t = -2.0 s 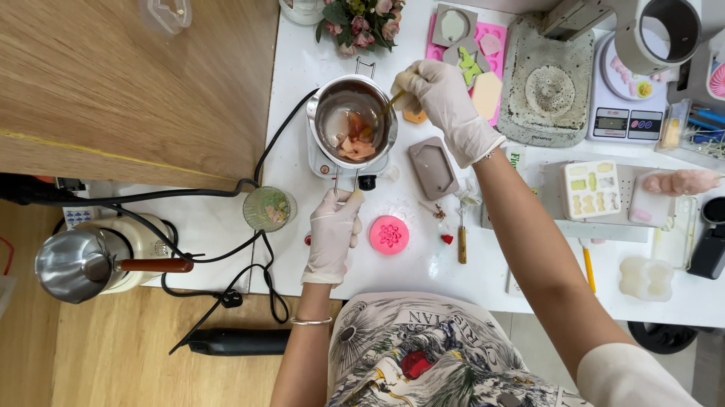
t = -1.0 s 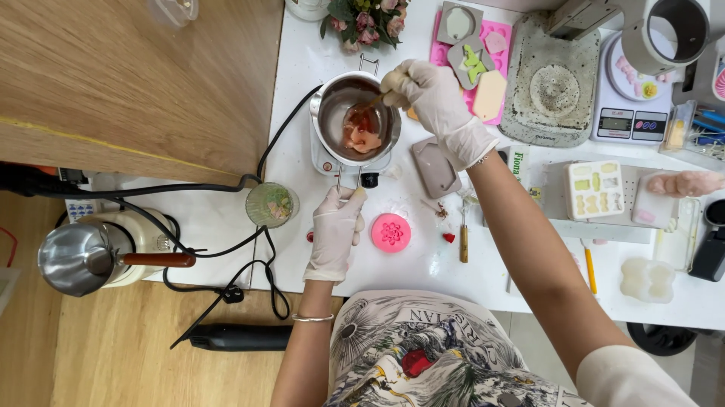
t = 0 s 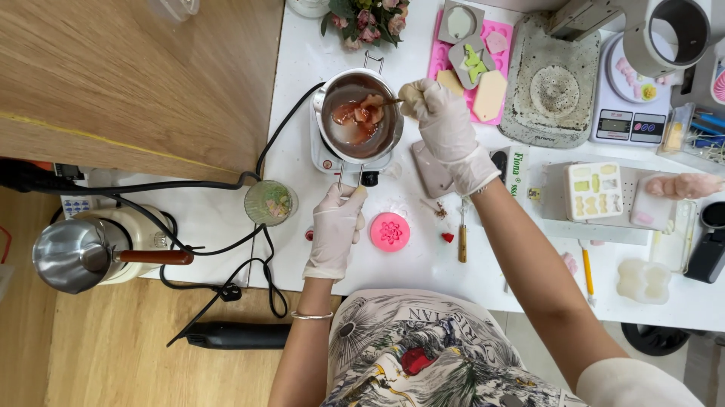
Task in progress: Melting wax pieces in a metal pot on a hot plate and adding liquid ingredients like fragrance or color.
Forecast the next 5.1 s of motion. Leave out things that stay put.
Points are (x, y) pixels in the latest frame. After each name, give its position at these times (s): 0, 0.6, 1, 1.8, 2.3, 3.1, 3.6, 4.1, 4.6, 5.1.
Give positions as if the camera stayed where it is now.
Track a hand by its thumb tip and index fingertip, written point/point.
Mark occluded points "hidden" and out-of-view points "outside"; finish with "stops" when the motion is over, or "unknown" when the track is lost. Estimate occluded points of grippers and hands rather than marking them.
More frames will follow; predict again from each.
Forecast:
steel melting pot with wire handle: (359, 115) (352, 118) (352, 118) (350, 119) (351, 121) (348, 124) (345, 127) (350, 121) stops
small gold stirring spoon: (385, 104) (378, 135) (378, 134) (366, 150) (366, 150) (366, 150) (346, 147) (352, 150) (359, 139) (355, 144)
right hand: (417, 99)/(409, 100) (399, 139)/(393, 135) (397, 158)/(395, 143) (405, 175)/(404, 176) (378, 183)/(370, 181) (409, 176)/(418, 160) (352, 176)/(339, 155) (375, 178)/(352, 162) (381, 166)/(359, 144) (380, 173)/(353, 156)

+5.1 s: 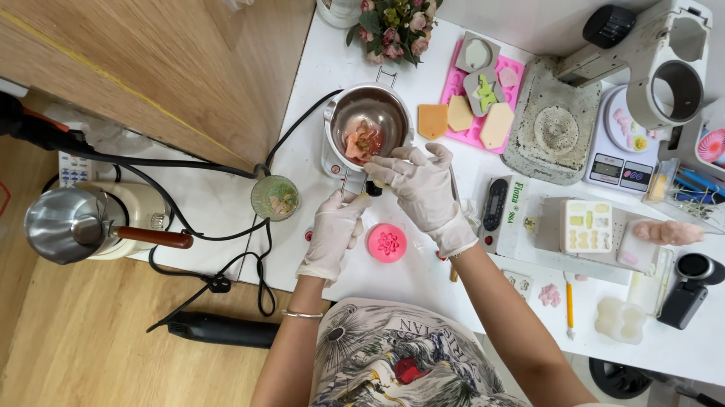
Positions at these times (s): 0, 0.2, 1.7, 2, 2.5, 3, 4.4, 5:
small gold stirring spoon: (369, 153) (368, 147) (378, 141) (370, 159) (368, 141) (369, 156) (377, 160) (377, 160)
right hand: (391, 183)/(368, 163) (386, 184)/(368, 155) (404, 181)/(380, 149) (394, 187)/(368, 169) (381, 177)/(364, 157) (379, 181)/(364, 167) (381, 195)/(371, 192) (382, 206)/(371, 194)

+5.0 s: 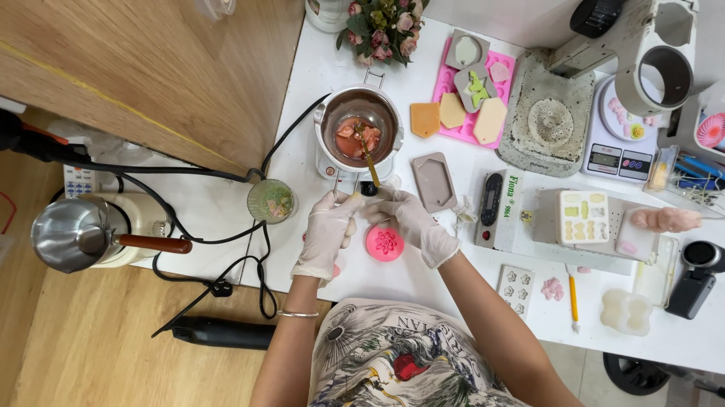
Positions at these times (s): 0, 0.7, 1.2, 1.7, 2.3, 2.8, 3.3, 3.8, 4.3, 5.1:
small gold stirring spoon: (368, 159) (372, 157) (360, 161) (357, 153) (363, 152) (351, 138) (350, 134) (364, 141) (357, 157) (373, 153)
right hand: (379, 206)/(368, 194) (393, 184)/(371, 162) (387, 189)/(360, 165) (382, 186)/(357, 164) (374, 171)/(364, 150) (361, 167)/(351, 143) (362, 158)/(357, 138) (371, 164)/(366, 145) (363, 177)/(355, 163) (403, 181)/(376, 161)

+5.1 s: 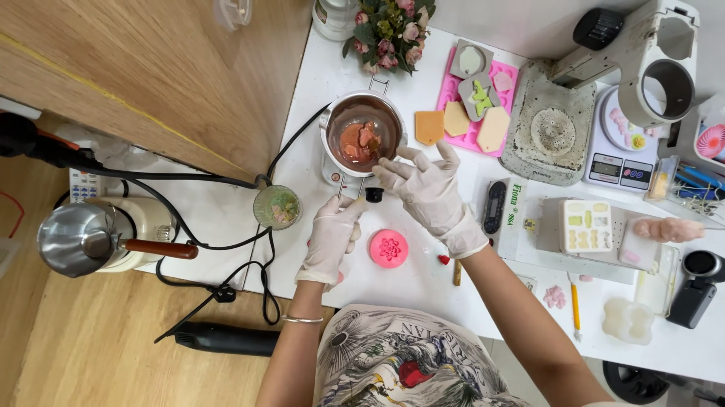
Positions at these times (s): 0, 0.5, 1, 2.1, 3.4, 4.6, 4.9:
small gold stirring spoon: (377, 157) (368, 161) (384, 155) (371, 168) (390, 138) (359, 114) (375, 104)
right hand: (407, 185)/(380, 164) (392, 192)/(364, 167) (419, 185)/(386, 155) (392, 180)/(380, 162) (411, 127)/(403, 125) (383, 98)/(365, 101) (407, 84)/(391, 81)

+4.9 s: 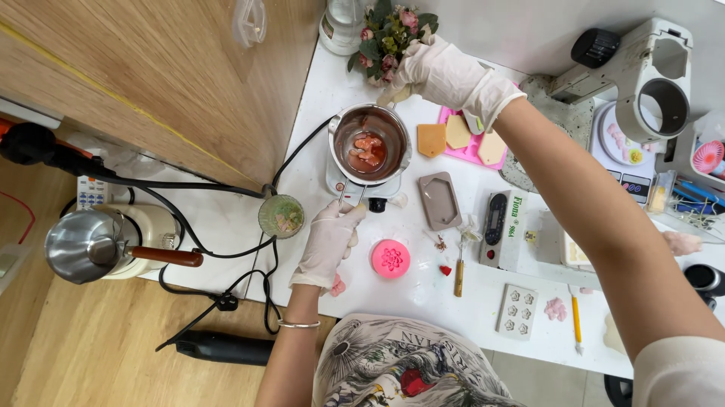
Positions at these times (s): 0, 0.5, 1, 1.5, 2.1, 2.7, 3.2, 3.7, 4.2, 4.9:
small gold stirring spoon: (376, 112) (389, 116) (404, 134) (402, 162) (382, 144) (366, 115) (373, 112) (387, 118) (398, 132) (398, 162)
right hand: (408, 93)/(393, 90) (422, 112)/(407, 111) (427, 136)/(418, 127) (420, 162)/(420, 159) (393, 154)/(387, 139) (386, 103)/(371, 107) (384, 88)/(376, 108) (397, 111)/(403, 109) (406, 123)/(411, 122) (408, 155)/(422, 164)

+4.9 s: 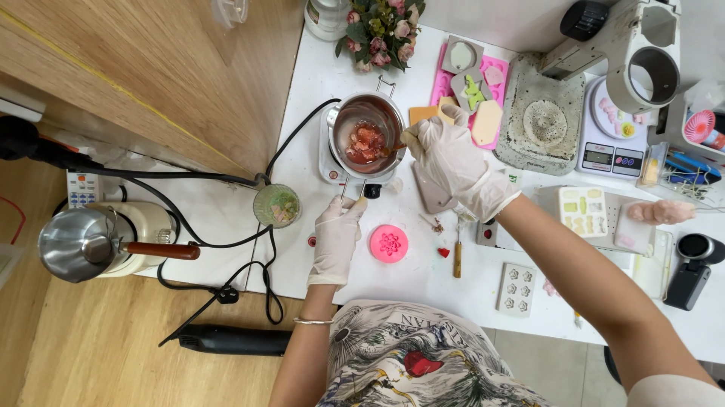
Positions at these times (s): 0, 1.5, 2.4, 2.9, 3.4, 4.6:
steel melting pot with wire handle: (367, 133) (354, 130) (355, 131) (352, 130) (358, 130) (360, 128)
small gold stirring spoon: (398, 146) (362, 104) (331, 99) (317, 121) hidden (376, 122)
left hand: (365, 201)/(359, 212) (349, 193)/(349, 205) (345, 195)/(349, 206) (347, 194)/(347, 206) (348, 193)/(345, 206) (350, 194)/(338, 198)
right hand: (407, 138)/(422, 146) (367, 59)/(370, 66) (314, 74)/(322, 75) (318, 121)/(307, 118) (319, 147)/(310, 148) (375, 115)/(374, 108)

